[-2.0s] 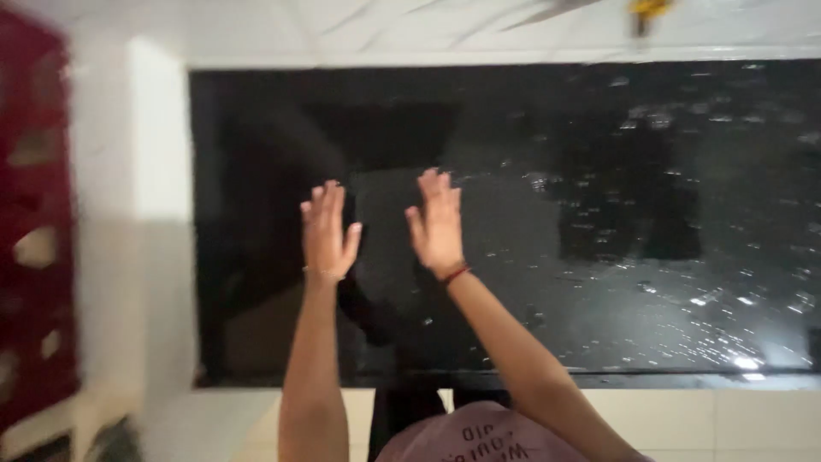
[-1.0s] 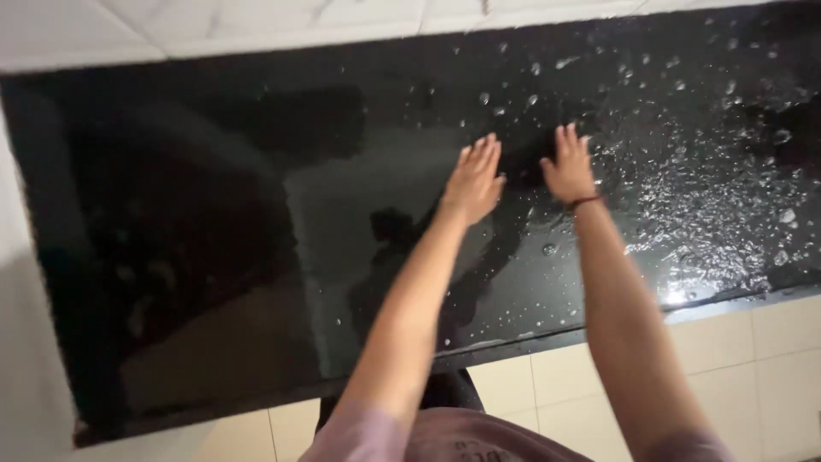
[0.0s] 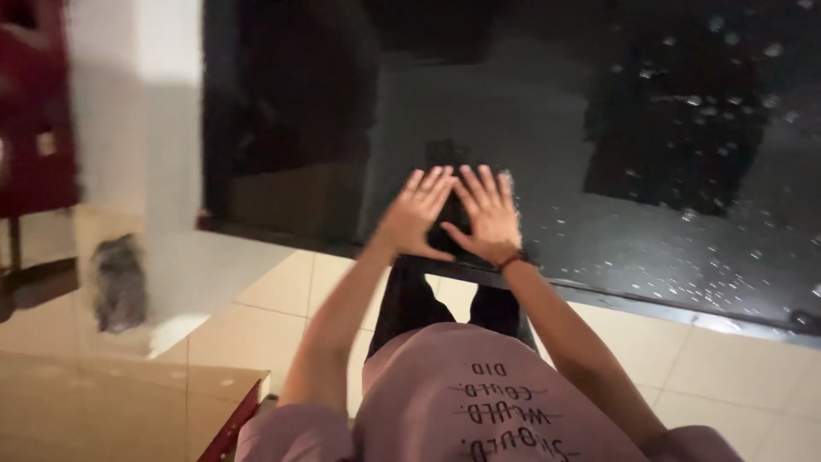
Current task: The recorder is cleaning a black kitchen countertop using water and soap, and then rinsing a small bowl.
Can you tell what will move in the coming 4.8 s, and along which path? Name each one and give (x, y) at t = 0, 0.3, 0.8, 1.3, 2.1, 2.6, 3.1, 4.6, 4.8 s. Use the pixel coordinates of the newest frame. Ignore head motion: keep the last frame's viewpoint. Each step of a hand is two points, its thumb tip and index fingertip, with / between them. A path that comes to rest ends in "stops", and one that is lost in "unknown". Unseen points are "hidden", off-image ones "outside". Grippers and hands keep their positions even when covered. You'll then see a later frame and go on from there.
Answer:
left hand: (454, 255)/(447, 175) (684, 247)/(699, 176) (654, 183)/(666, 139) (355, 135)/(315, 114) (717, 125)/(737, 82) (296, 43)/(259, 14) (296, 44)/(260, 11) (717, 88)/(700, 29) (716, 82)/(701, 28)
right hand: (447, 225)/(458, 176) (678, 211)/(712, 173) (734, 168)/(784, 144) (407, 148)/(393, 113) (817, 59)/outside (317, 30)/outside outside outside outside

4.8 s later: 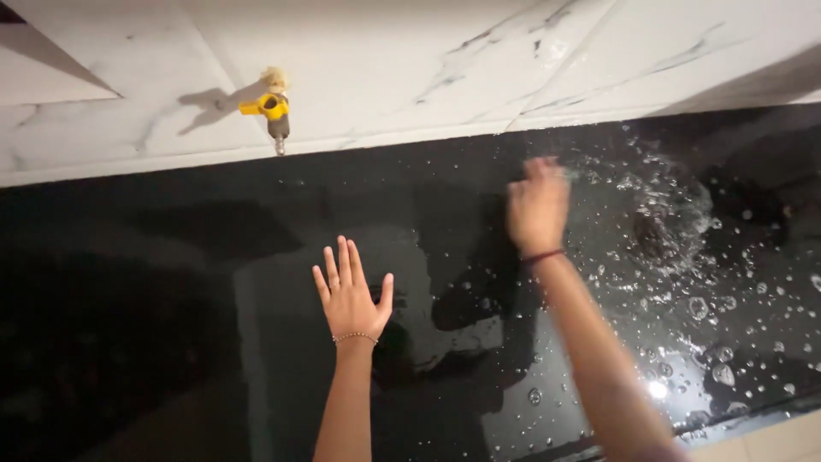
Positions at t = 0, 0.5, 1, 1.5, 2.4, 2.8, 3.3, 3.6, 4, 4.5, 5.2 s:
left hand: (388, 274)/(347, 241) (372, 275)/(342, 244) (369, 272)/(339, 242) (358, 309)/(321, 285) (358, 358)/(342, 326) (360, 354)/(336, 330) outside/(210, 446) outside/(262, 444) (563, 460)/(518, 379) (735, 303)/(683, 254) outside/(293, 422)
right hand: (508, 189)/(520, 179) (489, 167)/(493, 133) (492, 194)/(510, 166) (525, 219)/(535, 188) (570, 266)/(579, 237) (653, 231)/(654, 214) (551, 300)/(559, 265) (551, 305)/(562, 269) (560, 312)/(567, 276) (632, 310)/(621, 271) (623, 295)/(626, 256)

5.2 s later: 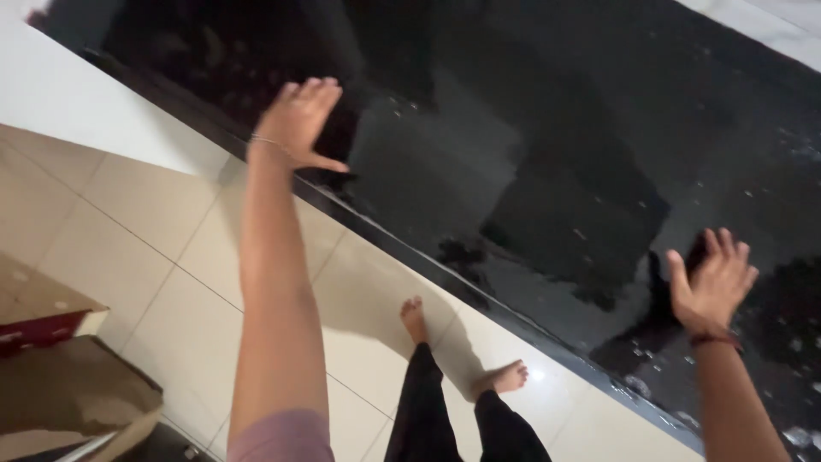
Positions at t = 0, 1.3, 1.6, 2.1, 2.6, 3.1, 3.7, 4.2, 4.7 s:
left hand: (346, 178)/(338, 89) (736, 378)/(753, 329) outside (667, 400)/(696, 352) (544, 346)/(588, 270) outside outside outside outside
right hand: (673, 256)/(713, 232) (701, 274)/(704, 251) (737, 358)/(771, 315) (736, 364)/(773, 320) (760, 377)/(789, 337) outside outside outside outside

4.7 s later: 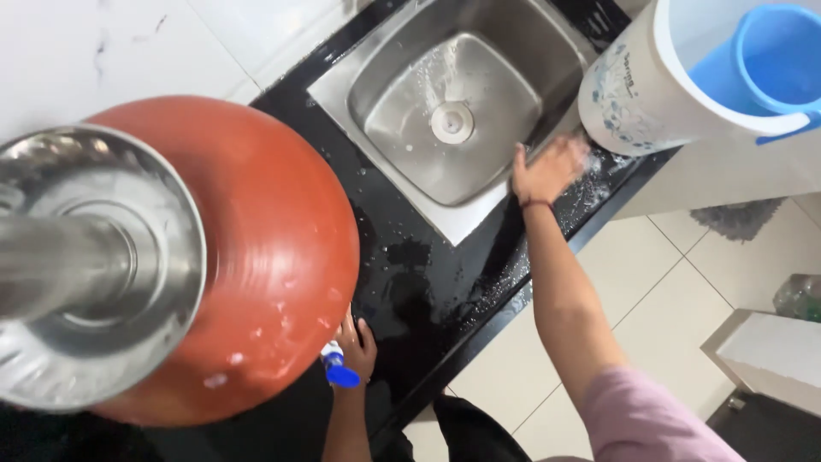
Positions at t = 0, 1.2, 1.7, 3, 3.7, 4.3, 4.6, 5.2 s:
left hand: (361, 318)/(345, 297) (346, 321)/(322, 296) outside outside (171, 293)/(129, 273) outside (168, 386)/(122, 370) (301, 305)/(273, 288)
right hand: (509, 148)/(556, 136) (360, 304)/(353, 286) (251, 441)/(236, 419) outside (206, 207)/(221, 178) outside (184, 371)/(160, 349) (299, 280)/(295, 256)

